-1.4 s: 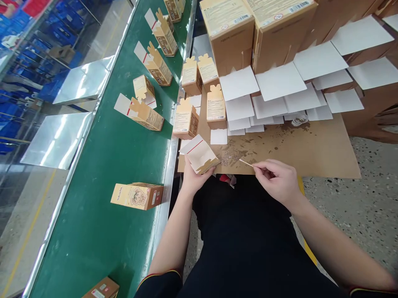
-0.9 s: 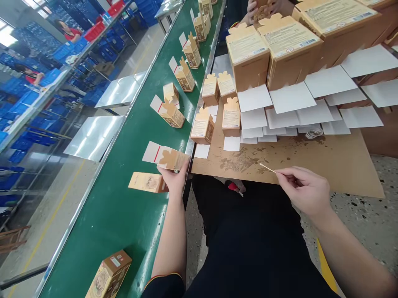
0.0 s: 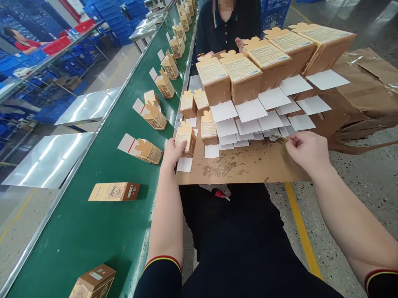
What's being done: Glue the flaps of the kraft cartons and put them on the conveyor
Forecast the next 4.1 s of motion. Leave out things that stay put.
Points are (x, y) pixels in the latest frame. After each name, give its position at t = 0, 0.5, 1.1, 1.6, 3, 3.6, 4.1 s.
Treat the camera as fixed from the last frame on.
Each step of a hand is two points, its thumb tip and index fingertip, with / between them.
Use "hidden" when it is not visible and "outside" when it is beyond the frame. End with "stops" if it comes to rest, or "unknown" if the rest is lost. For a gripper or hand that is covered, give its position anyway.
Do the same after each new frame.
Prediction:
thin glue stick: (283, 137) (244, 165) (225, 175) (235, 177) (283, 140) (231, 168) (212, 164)
small kraft carton: (185, 139) (186, 157) (197, 162) (199, 169) (148, 151) stops
small kraft carton: hidden (194, 130) (194, 130) (194, 130) (152, 143) (183, 154) (184, 153)
left hand: (187, 142)/(180, 140) (193, 166)/(187, 157) (209, 176)/(194, 162) (211, 180)/(201, 166) (176, 152)/(149, 140) (192, 163)/(184, 157) (194, 164)/(184, 156)
right hand: (286, 141)/(287, 144) (253, 168)/(249, 170) (234, 179)/(230, 186) (243, 181)/(241, 186) (289, 147)/(286, 149) (240, 170)/(237, 174) (218, 168)/(217, 175)

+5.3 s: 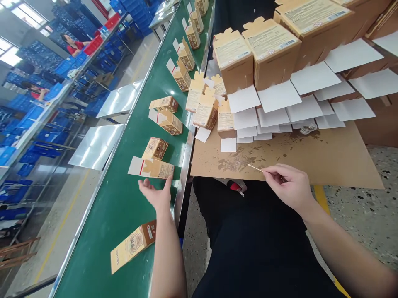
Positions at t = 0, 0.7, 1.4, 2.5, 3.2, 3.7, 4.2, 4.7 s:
thin glue stick: (255, 168) (312, 139) (314, 136) (248, 167) (263, 165) (288, 159) (298, 155) (317, 131)
small kraft carton: (156, 169) (177, 85) stops
small kraft carton: (206, 112) (202, 118) (198, 150) (211, 157) (156, 185) (160, 132) stops
small kraft carton: (195, 94) (195, 94) (195, 94) (195, 94) (195, 94) (195, 94) (189, 114) (185, 148)
left hand: (169, 178)/(144, 181) (206, 133)/(191, 120) (198, 157)/(197, 152) (223, 167)/(203, 157) (173, 184)/(149, 185) (158, 182)/(138, 184) (190, 122)/(185, 122) (188, 160)/(185, 147)
right hand: (265, 172)/(262, 177) (321, 149)/(315, 148) (321, 142)/(317, 142) (257, 171)/(253, 177) (272, 170)/(270, 175) (294, 166)/(291, 168) (308, 162)/(303, 165) (320, 136)/(316, 142)

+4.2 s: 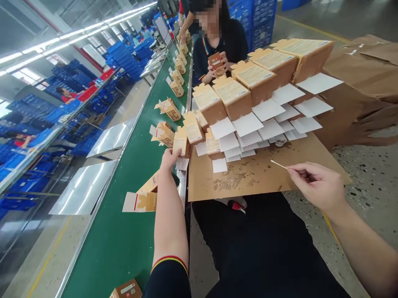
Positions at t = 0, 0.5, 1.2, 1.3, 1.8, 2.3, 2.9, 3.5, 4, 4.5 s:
thin glue stick: (280, 165) (290, 141) (226, 194) (229, 192) (251, 181) (257, 176) (259, 176) (291, 143) (265, 162) (230, 188)
small kraft carton: (181, 143) (180, 174) (200, 174) (201, 176) (210, 180) (166, 197) (160, 150) stops
small kraft carton: (193, 128) (193, 128) (193, 128) (193, 128) (193, 128) (193, 128) (193, 128) (185, 161) (195, 170) (196, 173)
left hand: (182, 148)/(178, 149) (184, 185)/(180, 172) (213, 183)/(199, 175) (213, 185)/(199, 175) (221, 190)/(202, 184) (190, 192)/(170, 196) (174, 165)/(162, 164) (190, 167)/(188, 164) (206, 180)/(198, 173) (212, 183)/(199, 173)
right hand: (289, 169)/(286, 173) (294, 145)/(292, 150) (233, 195)/(234, 203) (235, 193)/(236, 202) (260, 185)/(257, 191) (266, 179)/(265, 184) (268, 179)/(267, 184) (298, 150)/(297, 154) (273, 165)/(269, 169) (238, 190)/(237, 198)

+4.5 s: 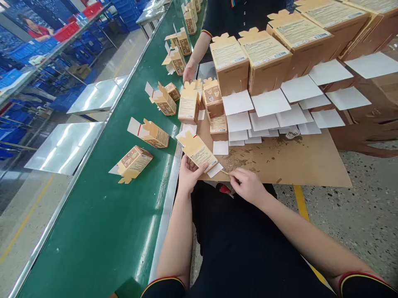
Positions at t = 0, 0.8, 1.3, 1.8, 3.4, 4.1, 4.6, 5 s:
thin glue stick: (226, 173) (248, 162) (267, 160) (269, 154) (244, 172) (252, 168) (283, 149) (295, 136)
small kraft carton: (198, 151) (194, 161) (157, 110) stops
small kraft carton: (188, 105) (188, 105) (188, 105) (196, 120) (211, 161) (168, 99) stops
small kraft carton: hidden hidden hidden hidden (187, 105) (187, 105) (185, 124) (183, 142)
left hand: (208, 164)/(196, 152) (204, 171)/(186, 162) (148, 184)/(111, 190) (196, 123)/(192, 121) (220, 173)/(201, 160) (157, 166)/(121, 165) unknown
right hand: (233, 176)/(230, 183) (257, 167)/(253, 173) (275, 166)/(271, 170) (279, 159)/(275, 164) (254, 176)/(250, 182) (261, 173)/(258, 178) (291, 156)/(286, 159) (293, 135)/(302, 145)

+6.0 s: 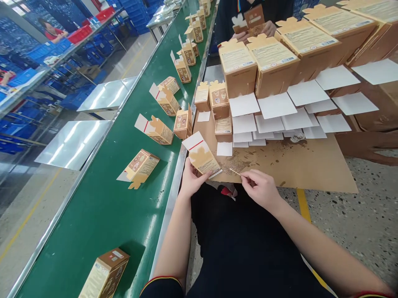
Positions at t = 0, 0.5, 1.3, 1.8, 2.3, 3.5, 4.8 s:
thin glue stick: (235, 172) (241, 174) (266, 162) (292, 160) (300, 140) (231, 169) (253, 167)
small kraft carton: (203, 157) (206, 162) (177, 97) stops
small kraft carton: (183, 123) (183, 123) (183, 123) (197, 141) (202, 145) (205, 156) (156, 153)
left hand: (213, 171)/(199, 157) (215, 175)/(200, 160) (173, 151)/(161, 150) (196, 172)/(196, 162) (199, 145)/(199, 145) (212, 166)/(197, 153) (175, 134)/(163, 130)
right hand: (243, 176)/(239, 182) (251, 178)/(247, 184) (273, 166)/(272, 171) (302, 167)/(296, 169) (307, 144)/(307, 148) (238, 174)/(235, 179) (262, 171)/(261, 176)

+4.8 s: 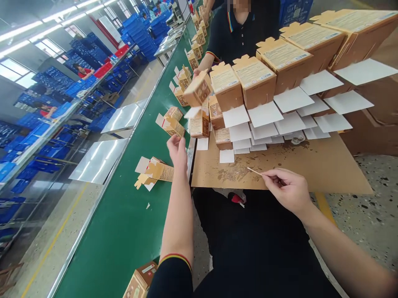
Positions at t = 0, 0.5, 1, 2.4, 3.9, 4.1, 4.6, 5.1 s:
thin glue stick: (255, 171) (274, 166) (312, 137) (252, 172) (316, 139) (305, 139) (311, 140) (225, 177)
small kraft carton: (198, 89) (195, 117) (193, 129) (214, 169) (159, 164) stops
small kraft carton: (199, 124) (199, 124) (199, 124) (199, 124) (203, 142) (201, 156) (189, 172) (198, 158)
left hand: (180, 146)/(170, 143) (196, 141)/(195, 143) (183, 122)/(185, 128) (227, 177)/(205, 173) (206, 145)/(201, 145) (205, 162)/(199, 160) (192, 182)/(191, 173) (210, 169)/(198, 159)
right hand: (265, 175)/(264, 180) (282, 171)/(281, 175) (316, 144)/(315, 146) (260, 177)/(256, 181) (322, 145)/(320, 147) (311, 143)/(311, 147) (314, 147)/(309, 147) (232, 181)/(232, 188)

